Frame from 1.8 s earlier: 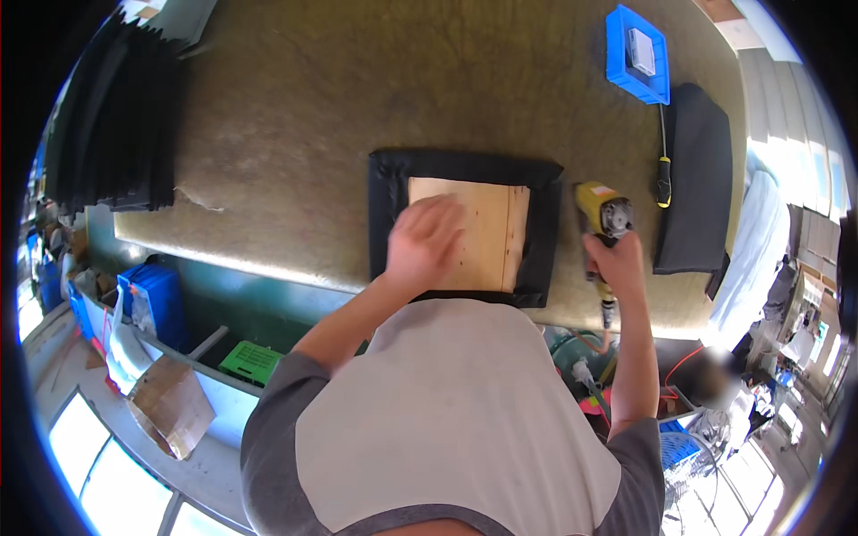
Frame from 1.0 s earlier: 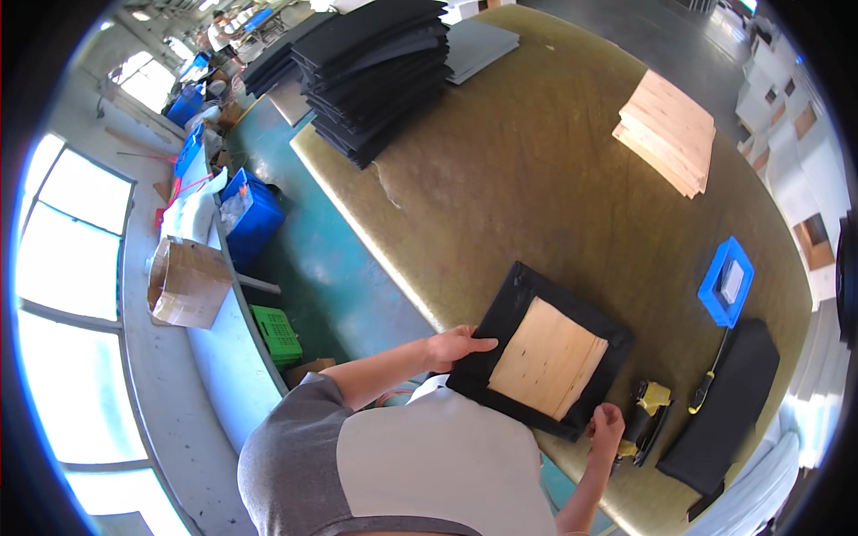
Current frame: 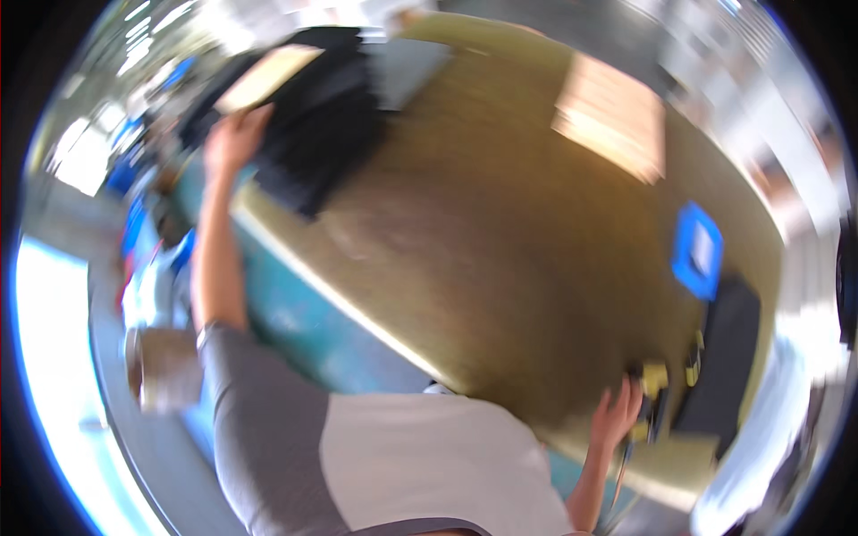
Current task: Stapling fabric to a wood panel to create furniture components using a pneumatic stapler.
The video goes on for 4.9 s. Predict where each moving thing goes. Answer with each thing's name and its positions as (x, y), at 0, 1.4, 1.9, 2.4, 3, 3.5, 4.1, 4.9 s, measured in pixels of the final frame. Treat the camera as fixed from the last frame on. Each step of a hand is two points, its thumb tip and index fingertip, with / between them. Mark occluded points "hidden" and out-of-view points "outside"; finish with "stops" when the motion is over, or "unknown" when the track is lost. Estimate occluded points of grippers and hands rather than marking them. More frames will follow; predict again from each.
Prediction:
wood panel wrapped in black fabric: (268, 78) (240, 79) stops
black fabric sheet: (724, 359) (722, 361) (710, 356) (717, 357) (686, 235) (556, 242) (533, 271) (541, 278)
plywood panel: (611, 113) (611, 113) (611, 113) (611, 113) (611, 113) (611, 113) (598, 107) (581, 100)
left hand: (240, 118)/(234, 118) (666, 372)/(655, 379) (655, 380)/(649, 374) (687, 383)/(686, 388) (666, 101)/(667, 107) (474, 279)/(477, 288) (541, 348)/(551, 331) (579, 404)/(594, 379)
right hand: (604, 387)/(621, 371) (664, 393)/(664, 397) (666, 386)/(658, 391) (659, 408)/(684, 396) (760, 279)/(765, 254) (621, 341)/(613, 321) (574, 387)/(584, 359) (620, 126)/(632, 147)

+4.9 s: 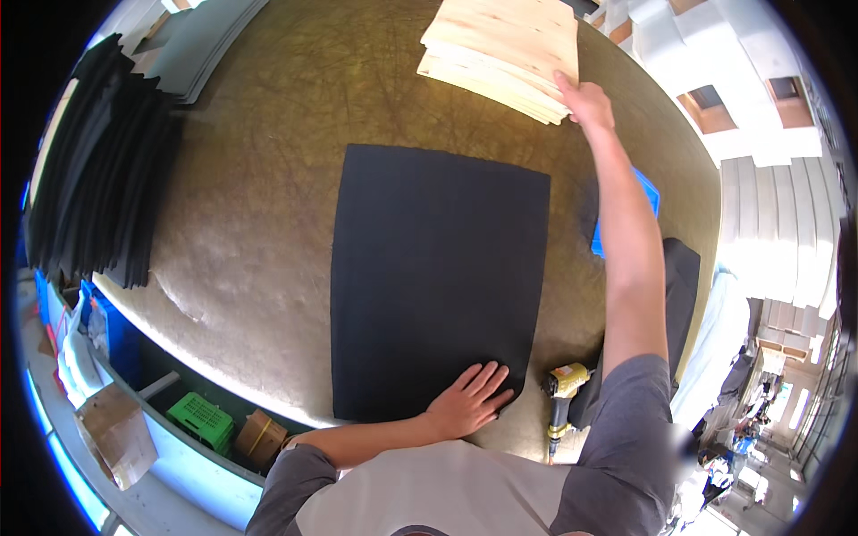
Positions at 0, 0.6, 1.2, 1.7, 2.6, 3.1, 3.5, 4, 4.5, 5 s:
plywood panel: (503, 40) (565, 7) (581, 5) (501, 280) (445, 296) (443, 291) (448, 293) (440, 293) (443, 285) (438, 317)
left hand: (495, 416)/(510, 391) (497, 411)/(511, 388) (498, 408)/(512, 385) (493, 418)/(508, 397) (487, 425)/(491, 407) (483, 425)/(495, 411) (482, 422)/(498, 410) (482, 424)/(497, 412) (487, 427)/(498, 415) (491, 359)/(504, 340)
right hand: (556, 76)/(569, 102) outside (647, 15)/(647, 28) (585, 346)/(568, 337) (506, 360)/(491, 357) (501, 359)/(490, 365) (509, 370)/(495, 375) (502, 362)/(490, 368) (499, 363)/(511, 370) (521, 183)/(521, 168)

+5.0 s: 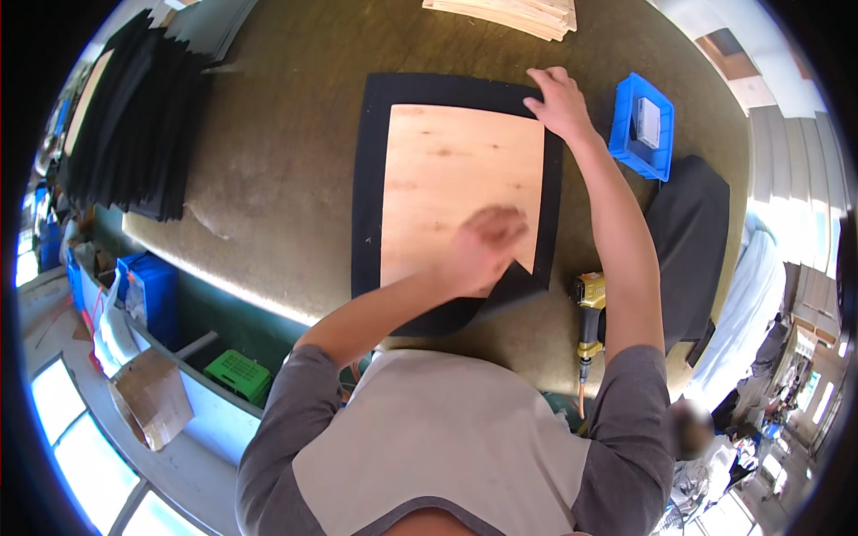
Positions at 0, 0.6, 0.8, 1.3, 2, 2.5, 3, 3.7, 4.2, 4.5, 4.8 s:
yellow pneumatic stapler: (590, 314) (590, 314) (590, 303) (608, 239) (567, 188) (514, 164) (509, 147) (606, 246) stops
black fabric sheet: (456, 198) (458, 219) (451, 222) (457, 219) (453, 220) (450, 220) (448, 218) (457, 214) (457, 213) (459, 220) (460, 225)
left hand: (514, 261)/(526, 239) (517, 182)/(518, 156) (513, 182)/(510, 156) (521, 179)/(515, 157) (486, 164)/(482, 131) (418, 153)/(411, 137) (418, 152)/(413, 137) (409, 145)/(405, 129) (467, 247)/(480, 221) (469, 251)/(480, 221) (469, 254)/(481, 226)
right hand: (534, 96)/(532, 83) (548, 182)/(545, 167) (588, 286)/(606, 264) (593, 245)/(595, 243) (558, 196)/(556, 195) (509, 177)/(507, 175) (501, 162)/(504, 163) (527, 293)/(535, 252) (471, 313)/(467, 305) (468, 330)/(468, 328) (475, 332)/(473, 327)

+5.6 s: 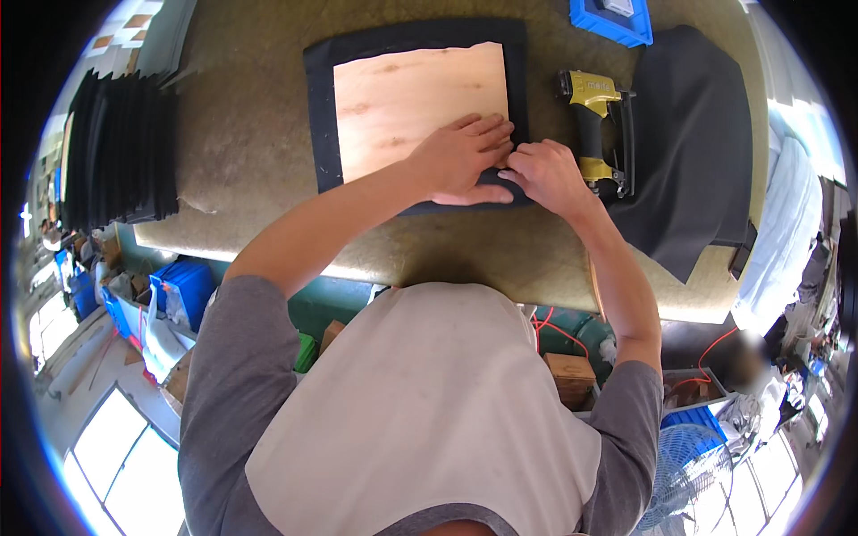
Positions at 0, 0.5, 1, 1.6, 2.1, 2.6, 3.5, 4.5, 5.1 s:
yellow pneumatic stapler: (597, 127) (598, 119) (555, 255) (551, 203) (453, 135) (469, 133) (514, 241) (527, 234) (623, 190)
left hand: (498, 184)/(509, 145) (509, 171)/(513, 147) (513, 159)/(520, 153) (423, 178)/(407, 135) (383, 190)/(367, 189) (376, 167)/(362, 176) (425, 181)/(421, 124) (420, 156)/(425, 129) (343, 115)/(332, 86)
right hand: (507, 176)/(518, 173) (586, 124)/(613, 96) (536, 263)/(541, 244) (525, 209)/(532, 213) (440, 152)/(451, 147) (453, 151)/(463, 148) (481, 255)/(489, 237) (501, 251)/(516, 241) (472, 161)/(484, 126)

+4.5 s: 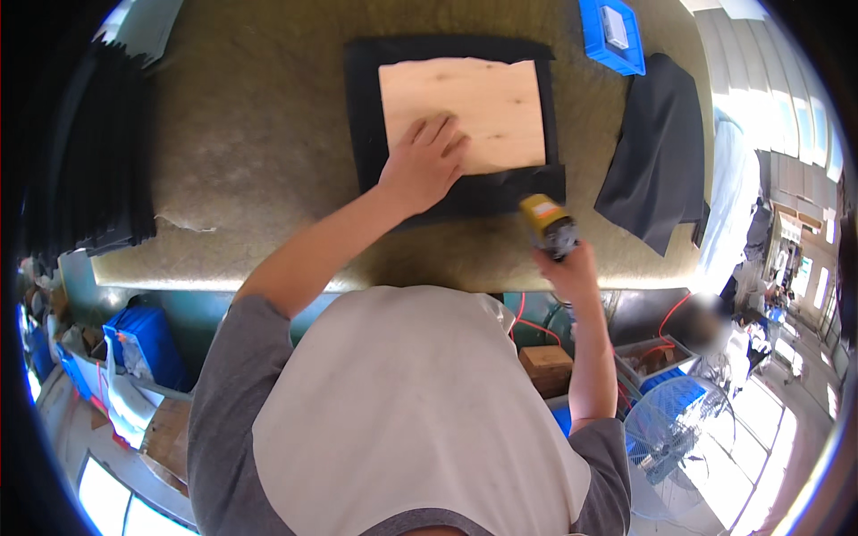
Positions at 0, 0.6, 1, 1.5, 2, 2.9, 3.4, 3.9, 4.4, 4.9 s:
yellow pneumatic stapler: (552, 234) (622, 193) (622, 193) (622, 193) (622, 193) (616, 189) (577, 191) (600, 160) (581, 149) (581, 149)
black fabric sheet: (459, 123) (442, 133) (457, 170) (464, 172) (465, 192) (447, 213) (451, 213) (456, 206) (449, 215) (455, 220)
plywood panel: (463, 117) (446, 129) (457, 166) (468, 170) (465, 192) (455, 216) stops
left hand: (459, 167)/(465, 142) (372, 122)/(362, 90) (389, 202)/(375, 183) (497, 92)/(498, 84) (515, 128)/(524, 122) (520, 186)/(524, 158) (520, 189)/(523, 167) (478, 178)/(486, 154) (378, 152)/(381, 142) (409, 180)/(406, 163)
right hand: (536, 251)/(544, 242) (498, 173)/(511, 141) (525, 96)/(532, 92) (545, 101)/(548, 99) (524, 147)/(527, 130) (615, 206)/(630, 187) (567, 205)/(567, 207) (584, 176)/(594, 166) (411, 134)/(409, 123) (405, 150)/(394, 142)

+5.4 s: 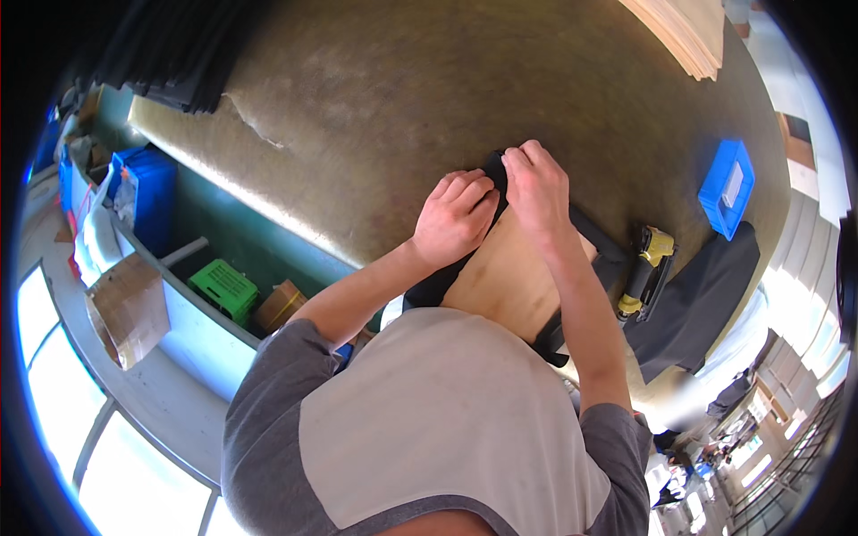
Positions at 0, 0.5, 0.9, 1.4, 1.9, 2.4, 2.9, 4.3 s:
yellow pneumatic stapler: (646, 272) (646, 272) (646, 263) (658, 273) (560, 212) (565, 236) (581, 294) (572, 251)
left hand: (490, 205)/(494, 194) (490, 197)/(516, 175) (485, 199)/(506, 181) (495, 214)/(509, 190) (497, 221)/(510, 193) (489, 222)/(497, 203) (552, 225)/(567, 214) (502, 225)/(513, 206)
right hand: (506, 163)/(515, 165) (496, 213)/(497, 201) (634, 263)/(667, 249) (647, 271)/(662, 258) (554, 228)/(551, 219) (556, 258)/(558, 255) (568, 309)/(569, 302) (557, 262)/(558, 257)

